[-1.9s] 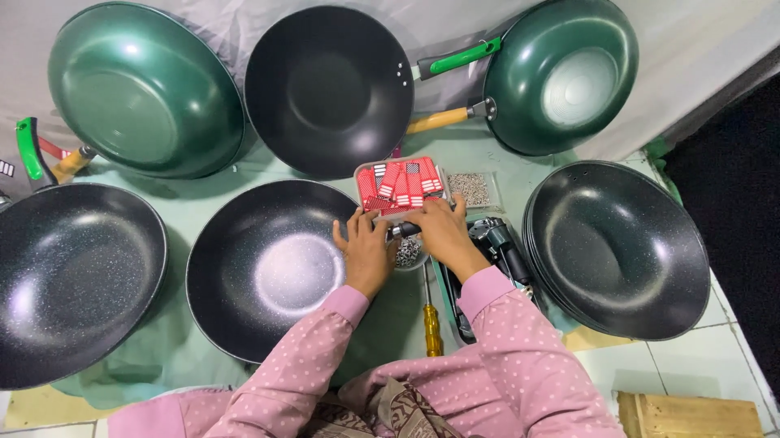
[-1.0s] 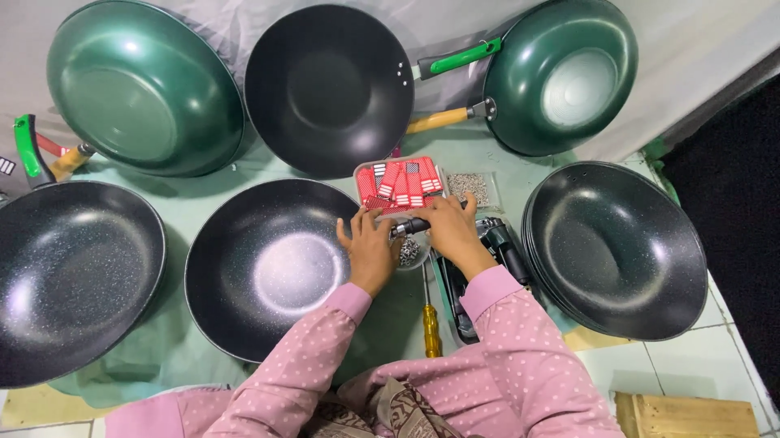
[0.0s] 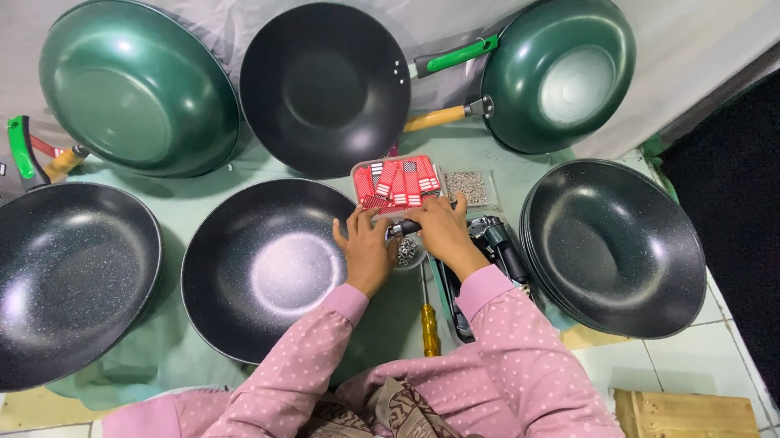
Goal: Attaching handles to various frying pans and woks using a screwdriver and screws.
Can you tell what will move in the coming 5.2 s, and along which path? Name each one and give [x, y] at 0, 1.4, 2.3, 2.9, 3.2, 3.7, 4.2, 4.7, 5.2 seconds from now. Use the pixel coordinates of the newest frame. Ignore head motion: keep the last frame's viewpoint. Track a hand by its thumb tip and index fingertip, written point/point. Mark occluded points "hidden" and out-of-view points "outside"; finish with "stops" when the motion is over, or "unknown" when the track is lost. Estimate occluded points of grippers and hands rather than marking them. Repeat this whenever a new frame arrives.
dark green handle end cap: hidden hidden hidden [451, 315] [444, 312] [443, 312] [425, 346] [303, 276] [233, 254]
long metal eye bolt: hidden hidden hidden [448, 290] [444, 291] [444, 291] [432, 319] [288, 240] [233, 217]
left hand: [394, 242]/[388, 228] [395, 243]/[389, 227] [446, 299]/[443, 281] [464, 320]/[457, 303] [459, 320]/[451, 304] [458, 318]/[449, 306] [432, 344]/[435, 339] [302, 296]/[310, 297] [228, 279]/[234, 272]
right hand: [419, 234]/[407, 217] [419, 234]/[407, 217] [467, 228]/[461, 215] [457, 287]/[452, 275] [451, 288]/[455, 275] [444, 296]/[452, 296] [427, 312]/[429, 308] [335, 323]/[326, 308] [319, 282]/[311, 261]

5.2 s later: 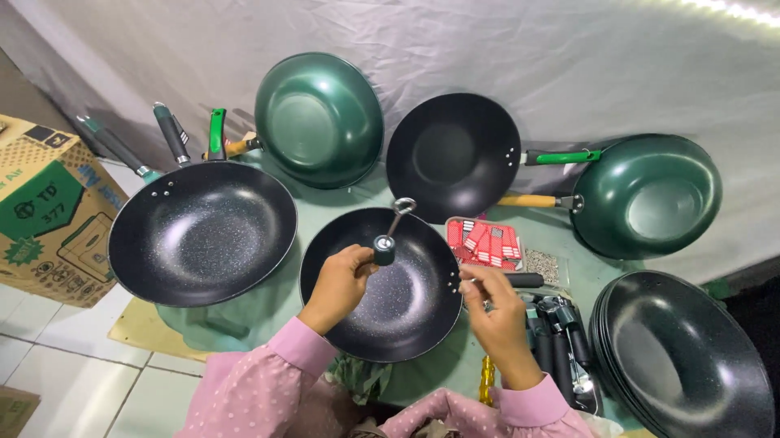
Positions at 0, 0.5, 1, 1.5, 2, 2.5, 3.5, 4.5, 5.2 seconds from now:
dark green handle end cap: [384, 249] [405, 291] [400, 270] [388, 253] [374, 258] [376, 257] [369, 249] [378, 249] [392, 261]
long metal eye bolt: [395, 223] [439, 283] [431, 276] [425, 267] [427, 264] [422, 262] [429, 252] [437, 256] [430, 270]
left hand: [373, 267]/[380, 263] [382, 294]/[388, 297] [383, 264]/[389, 262] [384, 259]/[362, 231] [369, 257]/[379, 236] [372, 258]/[378, 234] [357, 250]/[367, 238] [367, 244]/[378, 240] [391, 265]/[376, 243]
right hand: [465, 285]/[461, 269] [473, 273]/[461, 263] [462, 278]/[454, 271] [465, 281]/[456, 273] [475, 278]/[467, 272] [468, 277]/[461, 270] [479, 272]/[467, 268] [491, 268]/[478, 267] [478, 272]/[466, 271]

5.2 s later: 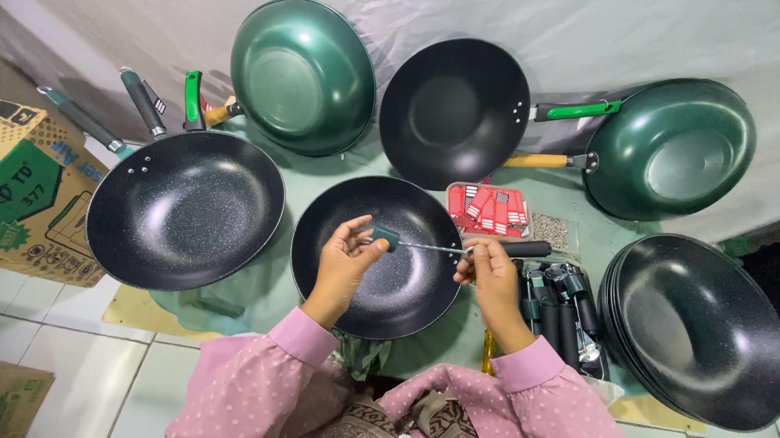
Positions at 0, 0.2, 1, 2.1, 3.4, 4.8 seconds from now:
black speckled wok: [377, 258] [377, 258] [377, 258] [377, 258] [362, 260] [360, 255]
dark green handle end cap: [385, 238] [397, 248] [396, 255] [521, 257] [611, 257] [557, 259]
long metal eye bolt: [427, 247] [425, 253] [423, 255] [484, 262] [585, 254] [574, 261]
left hand: [383, 243]/[368, 218] [379, 239]/[378, 229] [381, 252]/[370, 235] [441, 286]/[446, 258] [486, 265]/[489, 247] [487, 268]/[486, 252]
right hand: [480, 246]/[466, 246] [470, 248]/[454, 249] [467, 249]/[453, 246] [531, 256]/[537, 243] [623, 252]/[632, 244] [546, 263]/[561, 248]

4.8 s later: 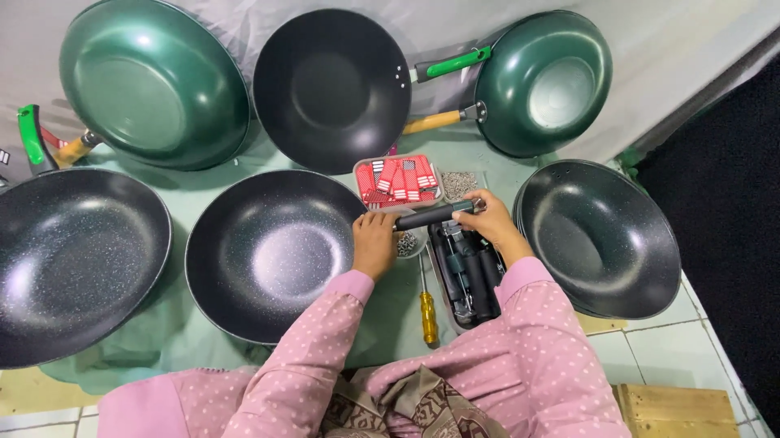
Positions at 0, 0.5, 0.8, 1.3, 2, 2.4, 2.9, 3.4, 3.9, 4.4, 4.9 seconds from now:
right hand: [453, 214]/[466, 196] [462, 222]/[460, 203] [465, 222]/[463, 204] [462, 224]/[460, 201] [459, 229]/[460, 203] [462, 224]/[461, 208] stops

